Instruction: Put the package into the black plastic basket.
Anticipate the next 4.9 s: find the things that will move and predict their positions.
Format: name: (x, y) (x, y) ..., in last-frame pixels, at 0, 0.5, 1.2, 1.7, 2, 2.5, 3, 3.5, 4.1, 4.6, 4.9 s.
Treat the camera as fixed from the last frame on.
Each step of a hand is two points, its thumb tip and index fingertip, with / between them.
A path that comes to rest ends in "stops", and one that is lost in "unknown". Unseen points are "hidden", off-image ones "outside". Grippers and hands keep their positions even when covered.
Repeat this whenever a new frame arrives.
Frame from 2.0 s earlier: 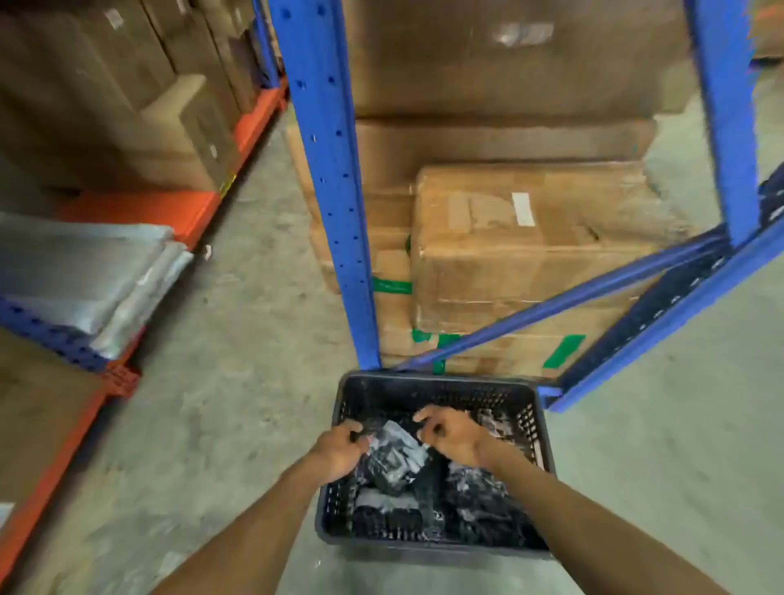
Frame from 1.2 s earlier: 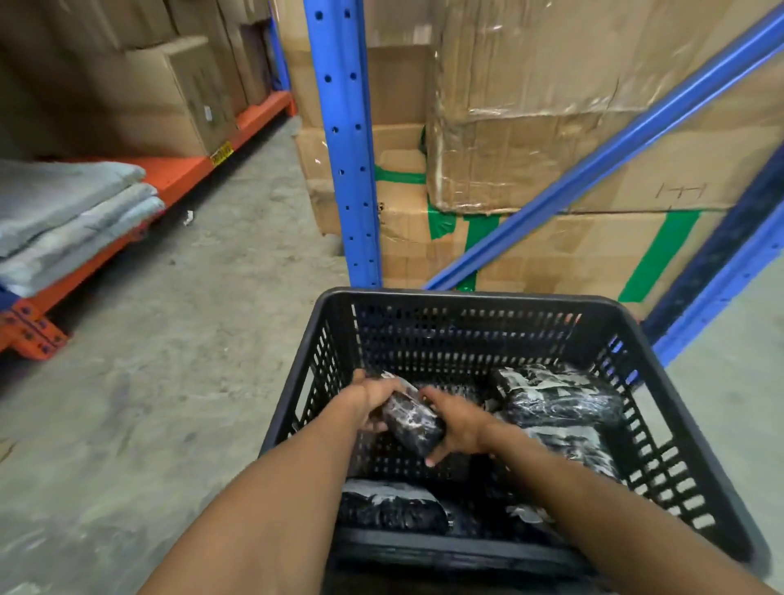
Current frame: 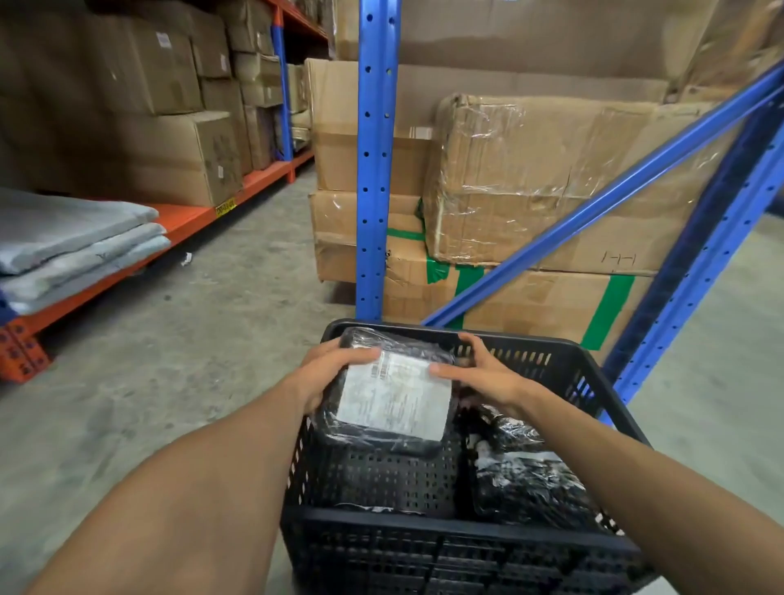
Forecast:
black wrapped package with white label: (390, 393) (411, 407) (392, 424) (398, 458) stops
black wrapped package with white label: (374, 508) (374, 508) (374, 508) (374, 508) (391, 489) (421, 409) (410, 378) (429, 398) (399, 412) (399, 423) (407, 454)
left hand: (383, 358)/(378, 353) (400, 363)/(375, 350) (354, 463)/(349, 451) (362, 489)/(339, 490) (373, 476)/(364, 492) (368, 360)/(366, 386) (382, 370)/(389, 410) (391, 344)/(387, 355) (361, 408)/(354, 413) (371, 426)/(347, 413) (464, 405)/(459, 394)
right hand: (429, 373)/(446, 342) (414, 400)/(441, 394) (396, 453)/(408, 455) (397, 481)/(421, 476) (390, 509)/(393, 490) (446, 398)/(444, 408) (447, 364)/(443, 364) (444, 382)/(440, 365) (416, 422)/(426, 399) (426, 421)/(422, 403) (518, 382)/(503, 376)

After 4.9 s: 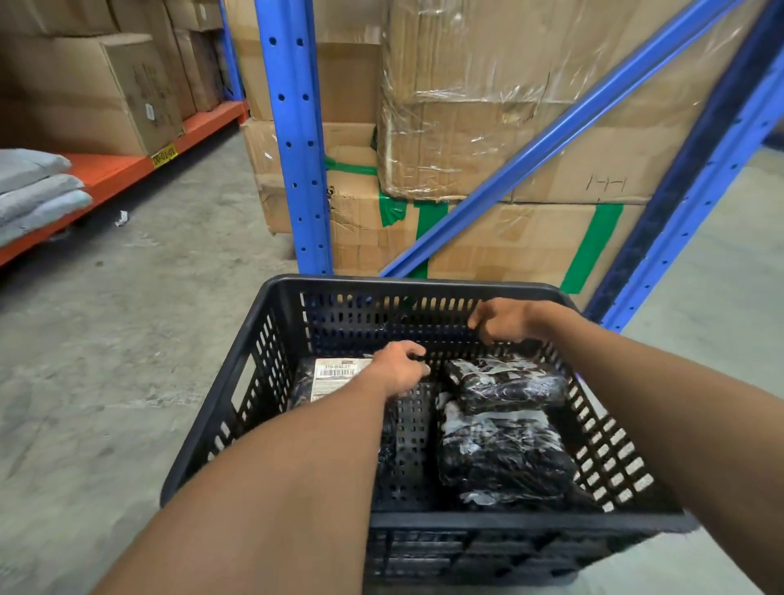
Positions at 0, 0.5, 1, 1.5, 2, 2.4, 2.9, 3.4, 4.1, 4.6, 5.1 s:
black wrapped package with white label: (505, 383) (499, 383) (494, 350) (419, 288) (349, 365) (340, 375) (347, 412) stops
black wrapped package with white label: (502, 449) (502, 449) (502, 449) (502, 449) (502, 449) (502, 449) (502, 449) (494, 453) (501, 361) (390, 353) (349, 352)
left hand: (426, 366)/(423, 354) (475, 378)/(477, 383) (452, 295)/(451, 298) (352, 274)/(367, 309) (323, 358)/(313, 352) (321, 377)/(325, 369) (395, 351)/(402, 353) (464, 442)/(431, 452) (428, 292)/(424, 317) (366, 333)/(365, 341) (326, 353)/(325, 338)
right hand: (487, 337)/(472, 330) (535, 411)/(503, 370) (511, 330)/(504, 335) (467, 269)/(446, 280) (378, 358)/(388, 363) (368, 390)/(377, 371) (470, 396)/(465, 380) (530, 492)/(503, 416) (518, 371)/(512, 359) (418, 347)/(413, 352) (373, 361)/(383, 351)

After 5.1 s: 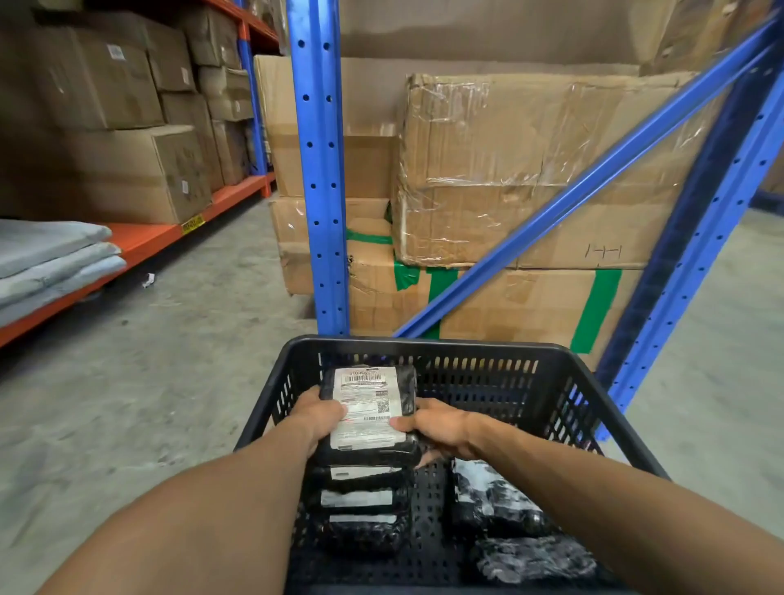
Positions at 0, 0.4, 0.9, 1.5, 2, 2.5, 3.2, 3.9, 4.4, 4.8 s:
black wrapped package with white label: (496, 498) (496, 498) (500, 484) (498, 470) (510, 452) (508, 457) (498, 464) (558, 511) stops
black wrapped package with white label: (534, 558) (534, 558) (534, 558) (534, 558) (534, 558) (534, 558) (534, 558) (533, 562) (540, 473) (515, 443)
left hand: (344, 412)/(342, 396) (377, 387)/(375, 353) (464, 470)/(450, 448) (473, 477)/(472, 480) (459, 419)/(446, 439) (456, 452)/(446, 444) (449, 474)/(437, 448) (525, 549)/(514, 566) (472, 412)/(469, 452) (469, 421)/(451, 435)
right hand: (390, 421)/(399, 409) (447, 407)/(458, 403) (528, 506)/(517, 453) (515, 538)/(502, 444) (505, 448)/(514, 446) (508, 453)/(520, 467) (513, 488)/(507, 472) (572, 571)/(549, 556) (525, 452)/(523, 433) (526, 409)/(526, 414)

